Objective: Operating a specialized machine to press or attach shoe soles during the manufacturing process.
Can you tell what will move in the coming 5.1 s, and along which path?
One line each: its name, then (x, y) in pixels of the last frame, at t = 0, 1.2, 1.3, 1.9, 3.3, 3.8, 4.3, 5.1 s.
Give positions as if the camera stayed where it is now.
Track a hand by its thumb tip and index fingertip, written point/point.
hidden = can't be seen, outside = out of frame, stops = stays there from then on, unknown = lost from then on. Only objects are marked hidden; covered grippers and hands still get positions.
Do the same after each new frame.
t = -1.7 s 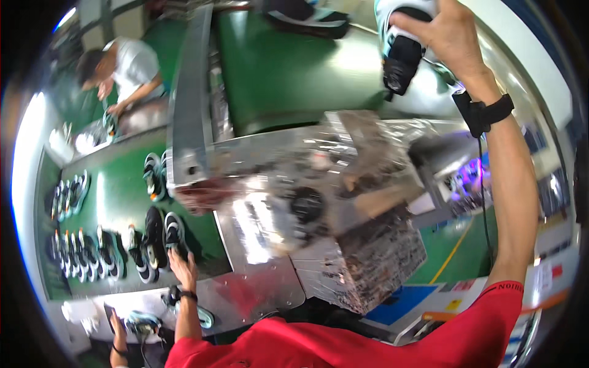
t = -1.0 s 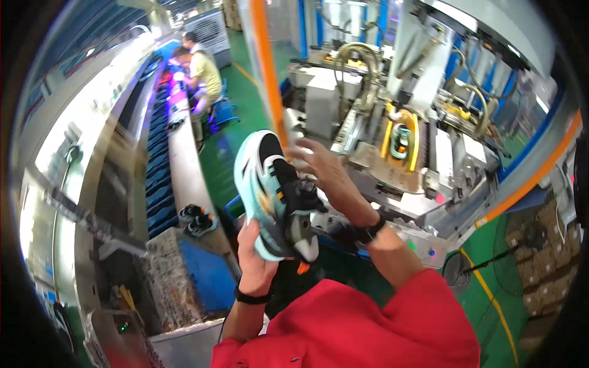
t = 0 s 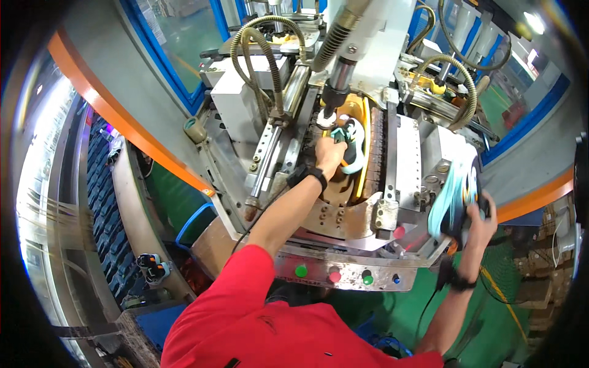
black and mint sneaker: (457, 198) (347, 136) (347, 136) (347, 136) hidden hidden hidden hidden
black and mint sneaker: (350, 144) (231, 279) (231, 281) (238, 304) outside outside stops
left hand: (342, 145)/(336, 148) (216, 304)/(218, 299) (217, 306)/(219, 302) (236, 325)/(234, 317) outside outside outside (321, 273)/(314, 241)
right hand: (470, 205)/(478, 190) (286, 256)/(286, 250) (286, 257)/(285, 251) (298, 347)/(288, 345) unknown

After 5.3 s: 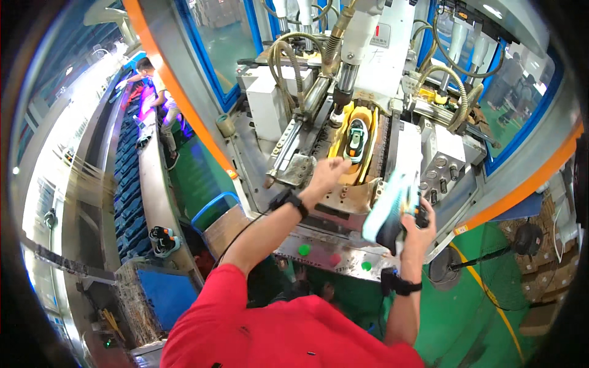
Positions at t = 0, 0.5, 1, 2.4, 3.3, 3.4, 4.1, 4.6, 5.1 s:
black and mint sneaker: (398, 208) (437, 173) (354, 144) (352, 128) hidden hidden hidden hidden hidden
black and mint sneaker: (356, 140) (352, 141) (251, 191) (240, 243) (214, 364) outside outside outside outside
left hand: (349, 163)/(346, 165) (348, 141)/(345, 143) (230, 217)/(235, 213) (224, 264)/(228, 261) (220, 366)/(224, 364) outside outside (211, 350)/(210, 348) (100, 342)/(101, 311)
right hand: (407, 215)/(421, 200) (446, 176)/(455, 166) (355, 134)/(364, 128) (363, 34)/(370, 28) unknown

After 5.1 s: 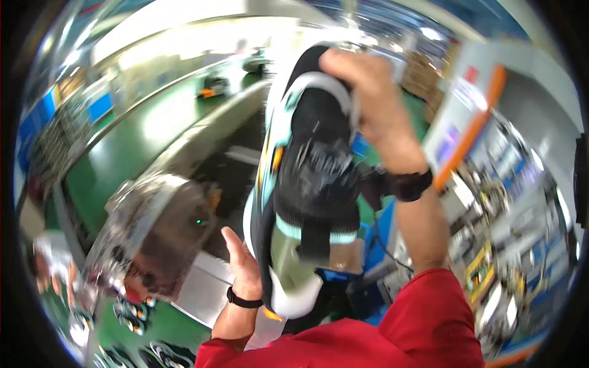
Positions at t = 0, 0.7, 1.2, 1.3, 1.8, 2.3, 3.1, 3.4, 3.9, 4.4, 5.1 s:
black and mint sneaker: (304, 179) (485, 302) (493, 341) (499, 334) (474, 277) (484, 269) (484, 269) (484, 269) (484, 269) hidden hidden
black and mint sneaker: hidden (501, 274) (479, 270) (477, 272) (476, 260) (438, 257) (441, 273) (437, 281) (381, 309) (227, 335) (132, 281)
left hand: (244, 230)/(299, 212) (480, 287)/(475, 279) (472, 278)/(470, 271) (472, 275)/(469, 271) (447, 266)/(445, 266) (401, 265)/(399, 267) (404, 280)/(402, 282) (399, 289)/(398, 289) (350, 323)/(348, 322) (225, 337)/(227, 337) (156, 288)/(144, 291)
right hand: (326, 59)/(316, 73) (481, 312)/(484, 306) (494, 348)/(498, 349) (500, 340)/(505, 340) (479, 272)/(484, 275) (455, 280)/(462, 274) (534, 234)/(539, 236) (527, 228)/(528, 230) unknown

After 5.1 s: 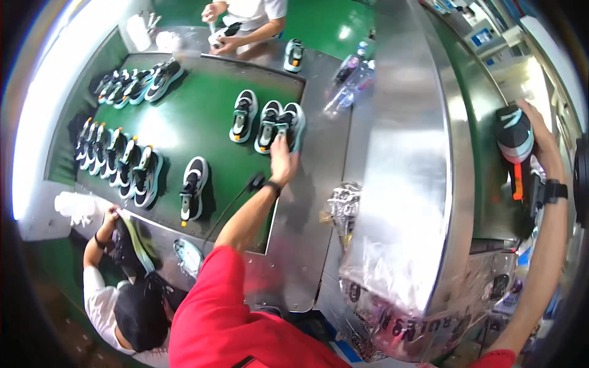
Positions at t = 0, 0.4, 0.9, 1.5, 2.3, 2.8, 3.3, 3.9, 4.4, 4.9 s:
black and mint sneaker: (290, 128) hidden hidden hidden hidden hidden hidden hidden hidden (280, 178)
black and mint sneaker: (514, 140) (557, 194) outside outside outside outside outside outside outside hidden
black and mint sneaker: hidden hidden outside outside outside outside outside outside outside (271, 312)
left hand: (286, 153)/(276, 137) (320, 304)/(320, 307) outside outside outside outside outside outside outside (263, 290)/(253, 285)

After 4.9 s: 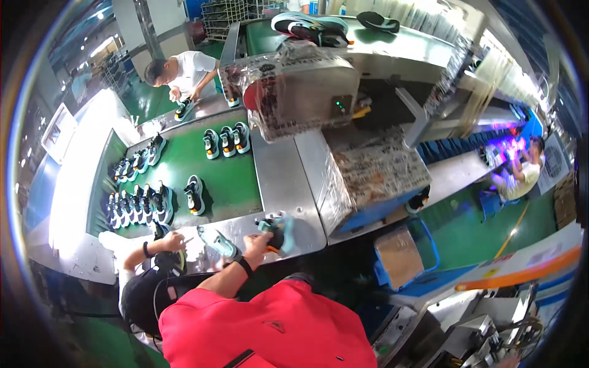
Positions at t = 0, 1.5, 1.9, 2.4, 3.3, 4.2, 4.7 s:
black and mint sneaker: hidden hidden outside outside (463, 353) (335, 275) (241, 191)
black and mint sneaker: (276, 234) (215, 192) stops
black and mint sneaker: hidden (451, 208) (464, 337) outside outside hidden hidden
left hand: (272, 232)/(265, 234) (414, 193)/(431, 200) (457, 320)/(459, 327) outside (444, 333)/(441, 332) (319, 273)/(318, 275) (239, 199)/(236, 202)
right hand: (515, 342)/(521, 340) (478, 193)/(490, 175) outside/(470, 356) outside outside (402, 340)/(408, 338) (446, 103)/(444, 84)

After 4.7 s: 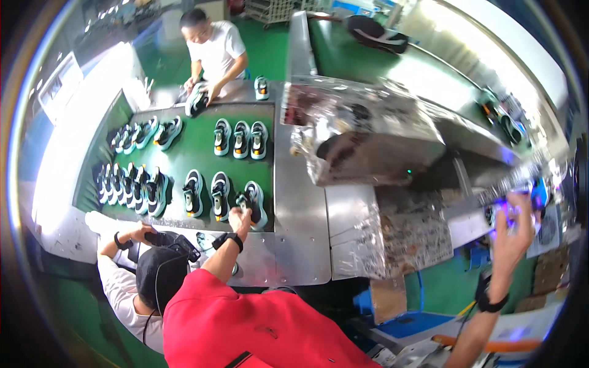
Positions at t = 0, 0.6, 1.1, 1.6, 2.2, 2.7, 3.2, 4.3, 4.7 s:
black and mint sneaker: (253, 204) (241, 186) (239, 190) stops
black and mint sneaker: hidden hidden hidden hidden hidden outside outside outside (326, 312)
black and mint sneaker: hidden (371, 26) (404, 43) (468, 284) outside outside outside outside hidden
left hand: (249, 212)/(245, 213) (246, 206)/(239, 205) (255, 207)/(247, 199) (439, 253)/(454, 293) outside outside outside (348, 351)/(354, 344) (306, 293)/(303, 294)
right hand: (504, 213)/(511, 197) (370, 31)/(372, 21) (424, 45)/(431, 37) (520, 253)/(522, 240) outside unknown

